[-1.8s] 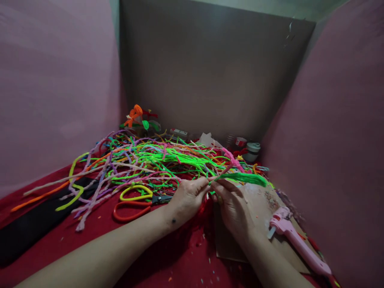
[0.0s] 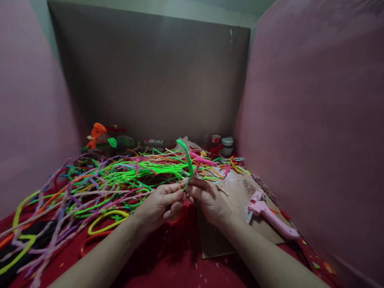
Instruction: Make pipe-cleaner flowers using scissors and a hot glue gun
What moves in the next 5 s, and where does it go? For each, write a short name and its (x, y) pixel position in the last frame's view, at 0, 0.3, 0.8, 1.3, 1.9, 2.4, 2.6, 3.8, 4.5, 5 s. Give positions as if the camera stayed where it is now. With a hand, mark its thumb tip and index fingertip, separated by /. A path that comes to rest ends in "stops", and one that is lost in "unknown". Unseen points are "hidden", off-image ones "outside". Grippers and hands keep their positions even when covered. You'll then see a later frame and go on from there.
right hand: (188, 189)/(183, 184) (187, 190)/(184, 184) (186, 195)/(191, 170) (183, 194)/(189, 166) (186, 191)/(186, 187) (187, 189)/(186, 189) (186, 190)/(185, 191) (187, 189)/(181, 189) (187, 187)/(182, 190) (189, 189)/(188, 193)

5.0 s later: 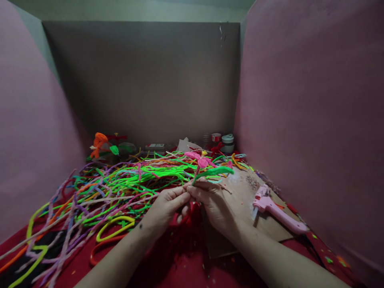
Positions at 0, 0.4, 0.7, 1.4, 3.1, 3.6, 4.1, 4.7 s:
left hand: (192, 194)/(190, 205) (187, 200)/(190, 204) (189, 198)/(191, 206) (188, 196)/(188, 206) (188, 193)/(191, 200) (186, 197)/(187, 196) (189, 191)/(191, 196) (189, 191)/(194, 197)
right hand: (190, 190)/(189, 194) (188, 190)/(184, 193) (187, 190)/(183, 192) (188, 191)/(183, 185) unknown

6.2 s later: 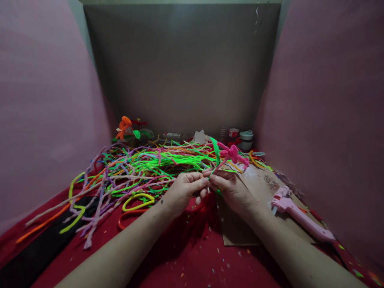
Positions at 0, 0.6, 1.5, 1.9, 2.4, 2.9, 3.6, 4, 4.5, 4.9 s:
left hand: (212, 181)/(210, 189) (209, 178)/(208, 187) (205, 184)/(212, 184) (212, 182)/(211, 189) (211, 181)/(212, 187) (211, 182)/(209, 188) (204, 183)/(205, 189) (210, 180)/(208, 187) (211, 180)/(211, 187) (207, 186)/(206, 191)
right hand: (210, 178)/(205, 173) (209, 178)/(200, 171) (207, 178)/(200, 175) (212, 179)/(203, 174) (211, 180)/(205, 173) (212, 179)/(213, 181) (209, 179)/(208, 184) (209, 179)/(208, 182) (211, 180)/(208, 177) (208, 178)/(206, 179)

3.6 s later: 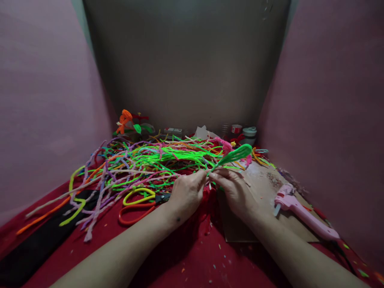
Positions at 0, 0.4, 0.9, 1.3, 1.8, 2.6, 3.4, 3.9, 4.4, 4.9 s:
pink pipe-cleaner flower with green leaf: (223, 160) (220, 157) (222, 158) (222, 159) (221, 157) (222, 158) (218, 156) (222, 154) (206, 165) (203, 164)
left hand: (206, 179)/(207, 185) (212, 176)/(210, 183) (213, 175)/(213, 183) (208, 182)/(208, 187) (214, 175)/(212, 185) (206, 180)/(206, 183) (212, 177)/(211, 182) (212, 171)/(209, 182) stops
right hand: (211, 175)/(210, 180) (211, 175)/(210, 178) (213, 176)/(211, 172) (211, 173)/(208, 175) (214, 173)/(211, 177) (212, 173)/(206, 174) (212, 174)/(205, 167) (213, 174)/(210, 172) (203, 191)/(205, 198) (202, 188)/(201, 196)

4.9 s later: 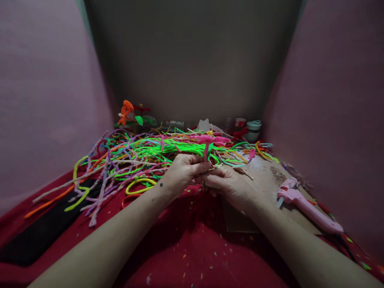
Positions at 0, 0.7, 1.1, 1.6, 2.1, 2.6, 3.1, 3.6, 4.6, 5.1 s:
roll of green floral tape: hidden hidden hidden hidden hidden (210, 194) (211, 186) (213, 193) (212, 188) (211, 189)
left hand: (215, 165)/(213, 170) (211, 164)/(206, 160) (216, 166)/(209, 162) (216, 169)/(211, 172) (215, 172)/(211, 175) (211, 174)/(206, 182) (214, 167)/(209, 173) (211, 168)/(204, 180) (212, 169)/(207, 173) (211, 165)/(211, 168)
right hand: (204, 179)/(203, 186) (203, 177)/(198, 188) (205, 173)/(203, 184) (201, 176)/(196, 179) (206, 181)/(199, 186) (208, 186)/(198, 194) (207, 178)/(206, 190) (207, 184)/(198, 193) (204, 179)/(201, 192) (205, 182)/(197, 188)

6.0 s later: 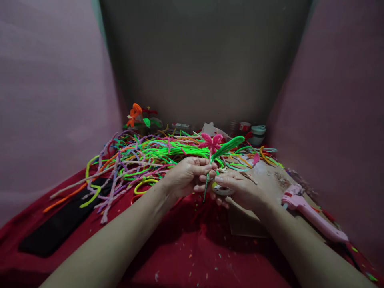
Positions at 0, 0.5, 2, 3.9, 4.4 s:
pink pipe-cleaner flower with green leaf: (212, 158) (212, 158) (217, 170) (213, 172) (214, 171)
scissors with red and yellow handles: (147, 189) (147, 189) (164, 222) (163, 199) (147, 190)
left hand: (215, 170)/(216, 170) (214, 168)/(218, 171) (173, 241)/(171, 234) (163, 206)/(158, 211) (210, 180)/(209, 185)
right hand: (214, 181)/(210, 193) (212, 178)/(211, 193) (212, 185)/(208, 190) (216, 188)/(206, 194) (215, 187)/(209, 195)

